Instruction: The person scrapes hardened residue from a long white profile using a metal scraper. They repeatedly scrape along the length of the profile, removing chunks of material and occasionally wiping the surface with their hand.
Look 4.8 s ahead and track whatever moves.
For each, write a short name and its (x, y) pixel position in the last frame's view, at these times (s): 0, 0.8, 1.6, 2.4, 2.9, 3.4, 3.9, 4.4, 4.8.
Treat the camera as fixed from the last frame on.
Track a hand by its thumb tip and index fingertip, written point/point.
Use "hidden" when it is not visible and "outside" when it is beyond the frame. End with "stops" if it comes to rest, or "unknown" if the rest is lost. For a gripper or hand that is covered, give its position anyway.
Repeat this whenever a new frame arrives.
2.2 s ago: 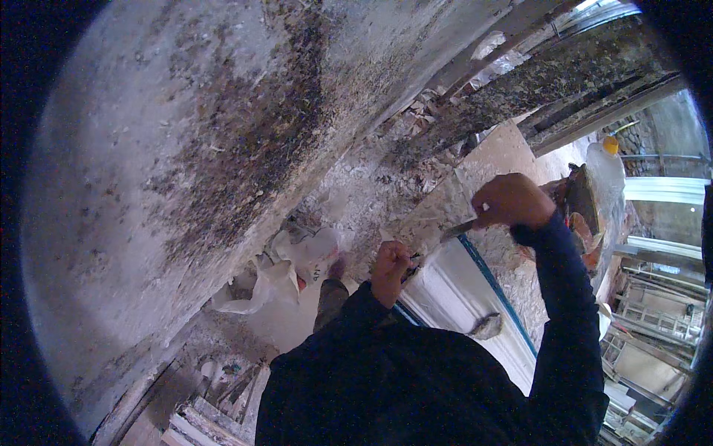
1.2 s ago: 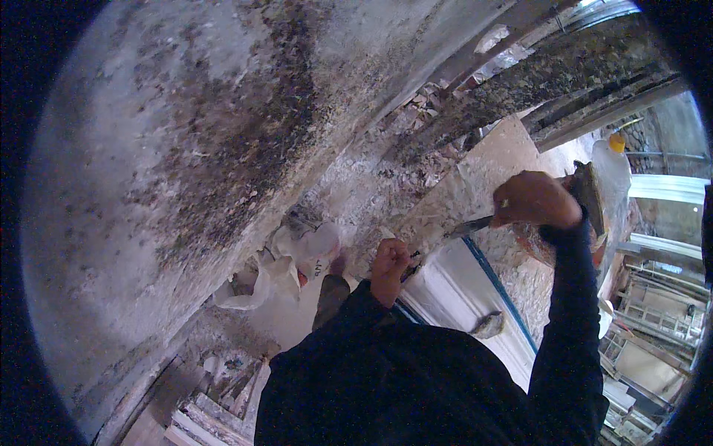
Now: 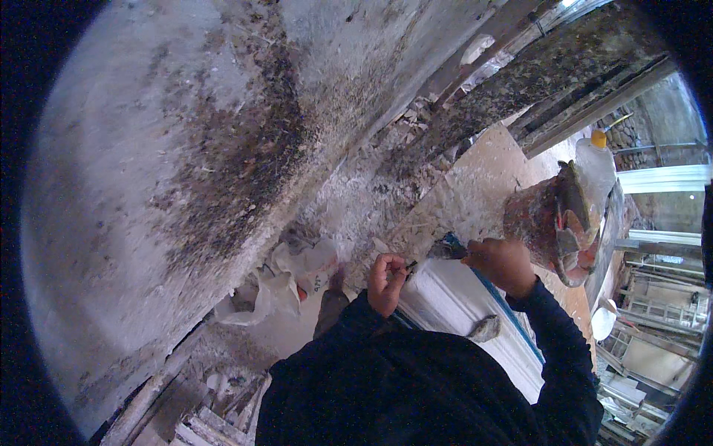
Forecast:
metal scraper: (455, 252) (445, 237) (453, 247) hidden hidden (447, 242) (445, 244) (444, 246) (446, 237)
left hand: (403, 270)/(400, 262) (402, 263)/(398, 257) (416, 237)/(422, 227) (408, 231)/(409, 220) (411, 233)/(417, 224) (406, 236)/(414, 224) (401, 250)/(401, 239) (406, 271)/(399, 269) (412, 277)/(404, 275)
right hand: (468, 262)/(480, 256) (449, 234)/(454, 222) (459, 259)/(470, 253) (421, 224)/(425, 225) (442, 249)/(444, 251) (450, 256)/(450, 257) (433, 223)/(439, 224) (460, 247)/(466, 235) (463, 238)/(470, 228)

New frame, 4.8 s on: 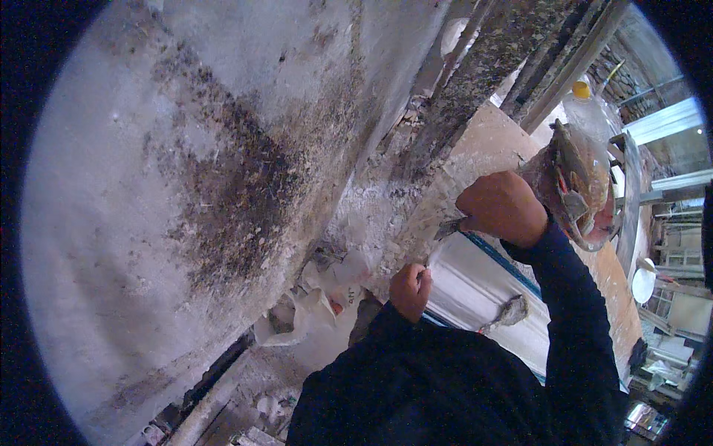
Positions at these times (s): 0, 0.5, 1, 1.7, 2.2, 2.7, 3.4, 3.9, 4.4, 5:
metal scraper: (452, 226) (459, 226) (455, 230) (455, 231) (464, 236) (466, 242) (473, 226) (479, 239) (512, 278) (461, 334)
large white plaster chunk: hidden hidden hidden hidden hidden hidden (432, 239) (427, 215) (389, 208) (293, 376)
left hand: (431, 272)/(424, 271) (432, 273)/(427, 273) (434, 273)/(428, 275) (433, 275)/(427, 276) (434, 274)/(428, 274) (433, 273)/(427, 273) (420, 262)/(414, 257) (436, 236)/(413, 197) (396, 216)/(367, 176) (279, 377)/(282, 365)
right hand: (470, 224)/(476, 214) (474, 219)/(480, 203) (460, 228)/(466, 210) (465, 225)/(469, 210) (475, 248)/(486, 240) (476, 253)/(489, 249) (488, 240)/(500, 234) (496, 259)/(507, 255) (520, 298)/(524, 294) (474, 341)/(474, 335)

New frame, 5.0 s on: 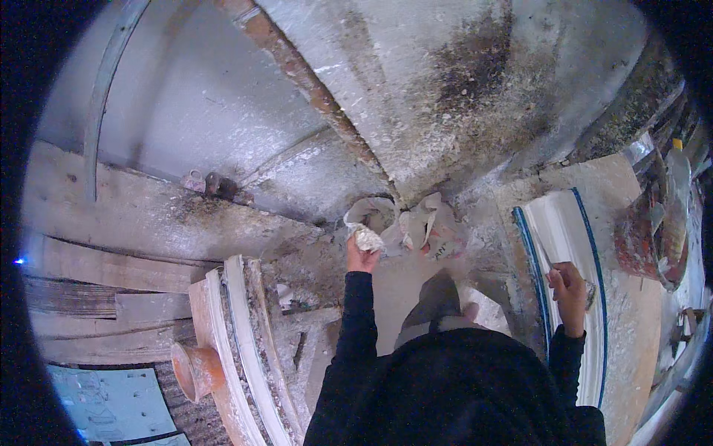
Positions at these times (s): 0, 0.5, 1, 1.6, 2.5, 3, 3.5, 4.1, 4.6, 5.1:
metal scraper: (546, 259) (503, 249) (527, 249) (569, 225) (578, 179) (569, 170) (558, 181) (541, 184) (536, 191) (536, 193)
large white plaster chunk: (367, 239) (364, 219) hidden hidden hidden hidden hidden hidden hidden hidden
left hand: (355, 231)/(365, 226) (346, 219)/(356, 216) (364, 228)/(373, 229) (521, 209)/(521, 197) (543, 218)/(543, 214) (540, 217)/(542, 212) (496, 213)/(508, 204) (501, 206)/(505, 203) (489, 216)/(497, 208) (486, 206)/(488, 206)
right hand: (553, 271)/(553, 271) (511, 266)/(515, 267) (524, 266)/(530, 259) (583, 246)/(584, 241) (595, 185)/(598, 186) (585, 172)/(587, 173) (576, 181)/(580, 184) (555, 177)/(559, 178) (552, 183)/(557, 183) (551, 185)/(556, 186)

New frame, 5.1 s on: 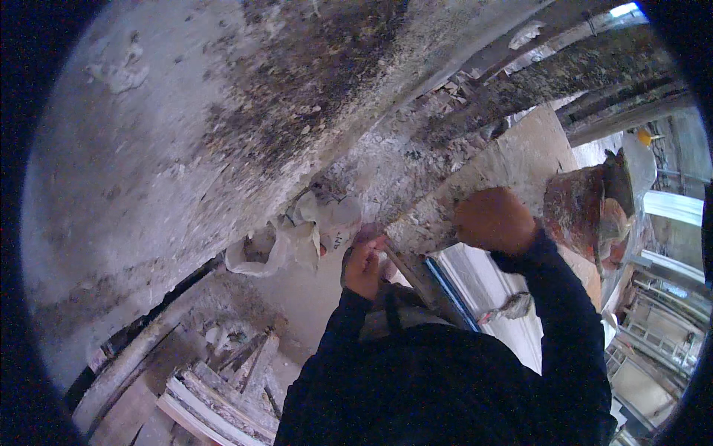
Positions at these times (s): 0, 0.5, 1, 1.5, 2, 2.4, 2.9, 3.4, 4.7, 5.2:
metal scraper: (449, 242) (449, 250) (449, 245) (448, 240) (450, 236) (456, 239) (444, 237) (451, 244) (483, 264) (469, 269)
left hand: (379, 251)/(380, 239) (402, 261)/(415, 230) (404, 258)/(419, 223) (412, 252)/(433, 218) (408, 248)/(434, 221) (416, 250)/(434, 224) (413, 251)/(432, 225) (414, 256)/(436, 225) (409, 246)/(432, 230) (430, 236)/(438, 226)
right hand: (469, 227)/(476, 222) (473, 260)/(478, 262) (426, 220)/(437, 212) (471, 251)/(469, 248) (470, 238)/(475, 233) (474, 251)/(479, 248) (462, 230)/(467, 221) (475, 258)/(477, 256) (504, 285)/(502, 275) (491, 289)/(490, 280)

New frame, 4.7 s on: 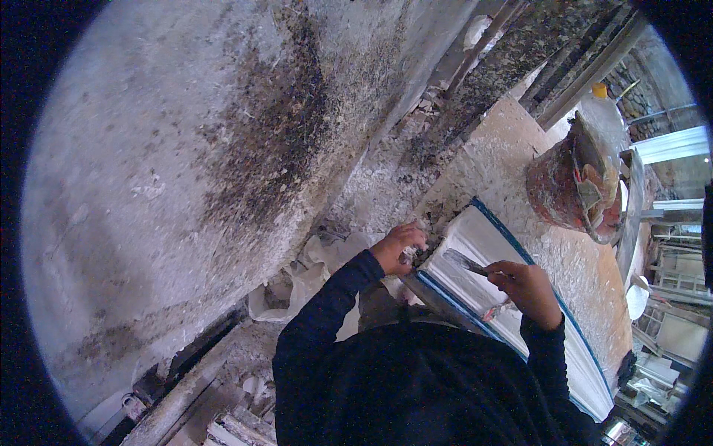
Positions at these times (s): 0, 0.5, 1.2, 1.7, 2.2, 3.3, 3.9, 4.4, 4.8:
metal scraper: (470, 265) (460, 272) (457, 284) (451, 289) (466, 264) (443, 232) (432, 226) (441, 240) (435, 228)
handful of plaster scraps: (410, 252) (422, 246) (395, 218) (267, 310) hidden hidden hidden hidden hidden
left hand: (407, 265)/(423, 246) (424, 252)/(429, 240) (397, 224)/(388, 220) (255, 315)/(260, 306) (315, 277)/(320, 265) (422, 228)/(427, 213) stops
right hand: (494, 280)/(492, 271) (484, 286)/(482, 278) (481, 291)/(479, 289) (476, 294)/(473, 290) (491, 274)/(490, 262) (462, 243)/(468, 235) (446, 222)/(450, 216) (462, 242)/(465, 236) (455, 226)/(457, 221)

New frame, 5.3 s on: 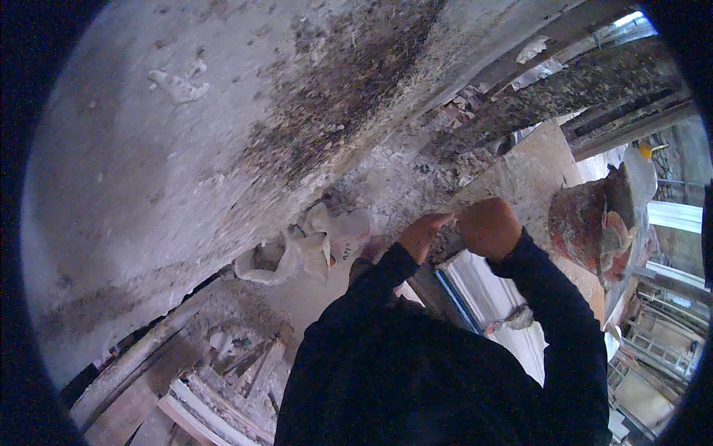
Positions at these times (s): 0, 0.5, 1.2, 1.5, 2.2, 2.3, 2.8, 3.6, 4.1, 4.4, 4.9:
metal scraper: (461, 236) (459, 243) (455, 241) (462, 245) (462, 242) (462, 242) (463, 240) (478, 234) (494, 246) (505, 253) (485, 252)
left hand: (441, 230)/(451, 216) (445, 230)/(454, 215) (440, 232)/(451, 215) (444, 228)/(452, 215) (440, 234)/(451, 216) (442, 235)/(453, 218) (444, 244)/(459, 228) (436, 239)/(442, 226) (439, 238)/(447, 227) (430, 238)/(442, 227) (440, 241)/(449, 227)
right hand: (475, 231)/(480, 225) (475, 242)/(480, 239) (474, 240)/(480, 237) (480, 253)/(484, 250) (464, 234)/(469, 232) (468, 236)/(473, 234) (484, 253)/(487, 254) (497, 253)/(497, 251) (509, 269)/(511, 264) (516, 275)/(517, 270) (503, 273)/(507, 271)

